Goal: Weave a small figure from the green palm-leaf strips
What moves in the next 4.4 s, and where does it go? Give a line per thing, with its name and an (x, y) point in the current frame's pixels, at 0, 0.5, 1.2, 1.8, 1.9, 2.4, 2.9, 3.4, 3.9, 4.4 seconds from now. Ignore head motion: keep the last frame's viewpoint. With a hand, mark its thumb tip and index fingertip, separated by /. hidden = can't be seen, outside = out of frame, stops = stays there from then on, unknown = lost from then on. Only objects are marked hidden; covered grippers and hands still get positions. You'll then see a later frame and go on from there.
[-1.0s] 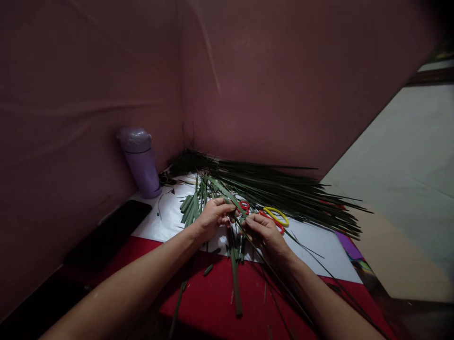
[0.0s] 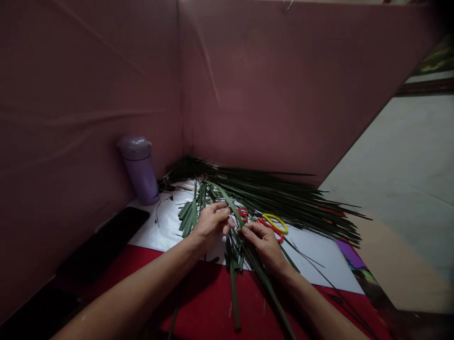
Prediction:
green palm-leaf strip being woven: (238, 225) (241, 230) (243, 233) (242, 231) stops
small red-handled scissors: (242, 213) (242, 213) (242, 213) (242, 213) (242, 213) (242, 213) (238, 212) (252, 213) (255, 237) (255, 238)
left hand: (233, 210)/(233, 207) (237, 214)/(234, 221) (239, 220)/(234, 222) (238, 221)/(236, 225) (238, 221)/(236, 225) (237, 221)/(235, 225) stops
right hand: (242, 230)/(240, 235) (270, 222)/(268, 223) (270, 223)/(269, 220) (272, 225)/(269, 214) (270, 228)/(267, 214) (268, 223)/(268, 215) (243, 215)/(242, 215) (254, 216)/(254, 214) (254, 241)/(258, 245) (252, 244)/(256, 245)

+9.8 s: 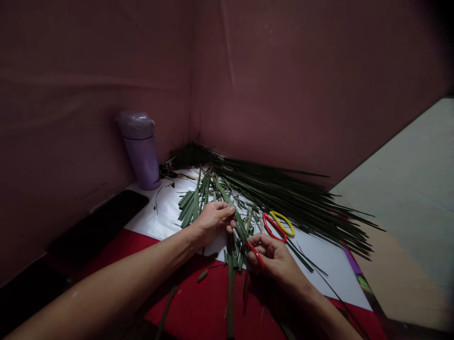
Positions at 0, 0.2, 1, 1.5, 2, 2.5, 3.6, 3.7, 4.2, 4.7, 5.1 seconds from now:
small red-handled scissors: (253, 249) (253, 250) (253, 249) (252, 247) (253, 248) (253, 249) (258, 244) stops
left hand: (239, 208)/(235, 214) (241, 210)/(234, 215) (238, 208)/(235, 213) (238, 208)/(234, 213) (240, 209)/(235, 215) (239, 210)/(236, 216) (240, 211)/(234, 210) (239, 208)/(233, 208) (234, 203)/(231, 204) (232, 201)/(228, 203) (231, 199)/(227, 201)
right hand: (248, 254)/(248, 251) (247, 254)/(247, 251) (247, 253)/(248, 251) (247, 253)/(247, 251) (248, 253)/(248, 250) (247, 253)/(247, 250) (253, 241)/(252, 233) stops

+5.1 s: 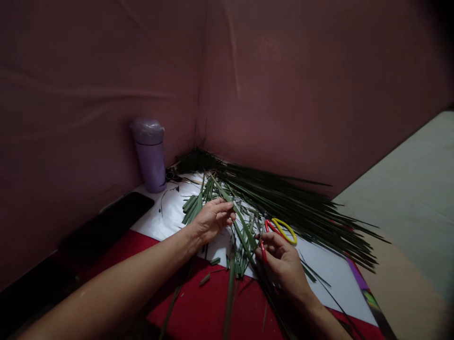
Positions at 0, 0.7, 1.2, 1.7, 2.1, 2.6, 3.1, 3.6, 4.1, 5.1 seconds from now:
small red-handled scissors: (262, 248) (261, 251) (256, 244) (254, 243) (253, 244) (253, 245) (252, 244) stops
right hand: (255, 247)/(257, 240) (253, 253)/(254, 246) (249, 245)/(249, 243) (248, 246)/(248, 242) (246, 245)/(247, 243) (247, 246)/(247, 243) (243, 245)/(245, 242) (244, 247)/(246, 243) (243, 242)/(245, 240) (244, 243)/(245, 239)

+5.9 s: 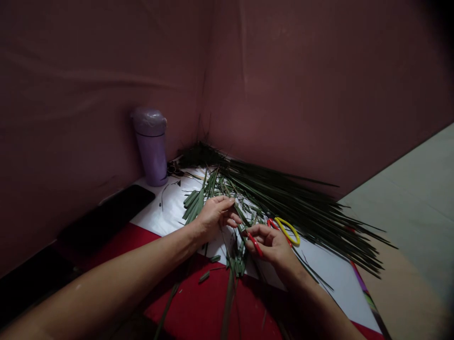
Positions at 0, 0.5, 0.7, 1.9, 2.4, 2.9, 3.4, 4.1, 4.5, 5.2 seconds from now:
green palm-leaf strip being woven: (240, 218) (240, 218) (241, 219) (242, 223) (238, 222) (235, 217) (234, 216) (242, 234) (246, 242) (255, 245)
small red-handled scissors: (253, 241) (250, 239) (251, 239) (251, 239) (263, 230) (271, 226) (271, 223) (267, 226) (270, 231) (270, 231)
left hand: (239, 200)/(234, 206) (239, 202)/(234, 206) (240, 203)/(234, 208) (242, 209)/(237, 212) (232, 195)/(227, 201) (223, 193)/(218, 199) (224, 189)/(219, 199) (241, 225)/(242, 221) (240, 228)/(245, 224) (244, 217)/(246, 215)
right hand: (245, 242)/(246, 239) (244, 240)/(246, 238) (243, 240)/(245, 236) (243, 240)/(244, 237) (260, 229)/(258, 220) (277, 229)/(270, 219) (276, 228)/(274, 218) (274, 232)/(265, 222) (272, 249)/(272, 248) (260, 268)/(263, 248)

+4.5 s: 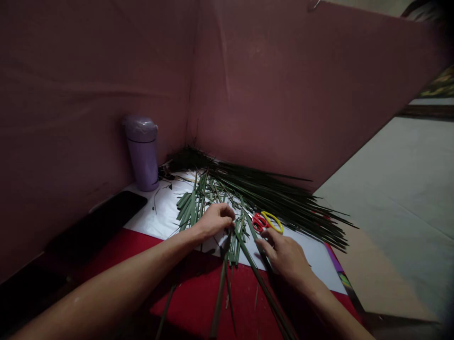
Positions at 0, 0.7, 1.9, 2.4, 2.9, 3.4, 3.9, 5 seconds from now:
green palm-leaf strip being woven: (238, 234) (245, 235) (245, 215) (241, 217) (251, 218) (253, 225) (246, 224) (240, 224)
left hand: (232, 223)/(236, 219) (234, 211)/(236, 209) (248, 240)/(251, 239) (245, 230)/(243, 235) (249, 238)/(247, 237) (250, 245)/(255, 246) (249, 235)/(247, 245) (244, 233)/(240, 237)
right hand: (260, 239)/(261, 238) (251, 255)/(253, 238) (246, 178)/(250, 178) (243, 208)/(242, 215) (255, 210)/(256, 214) (260, 210)/(260, 214) (252, 215)/(255, 225) (279, 205)/(278, 204)

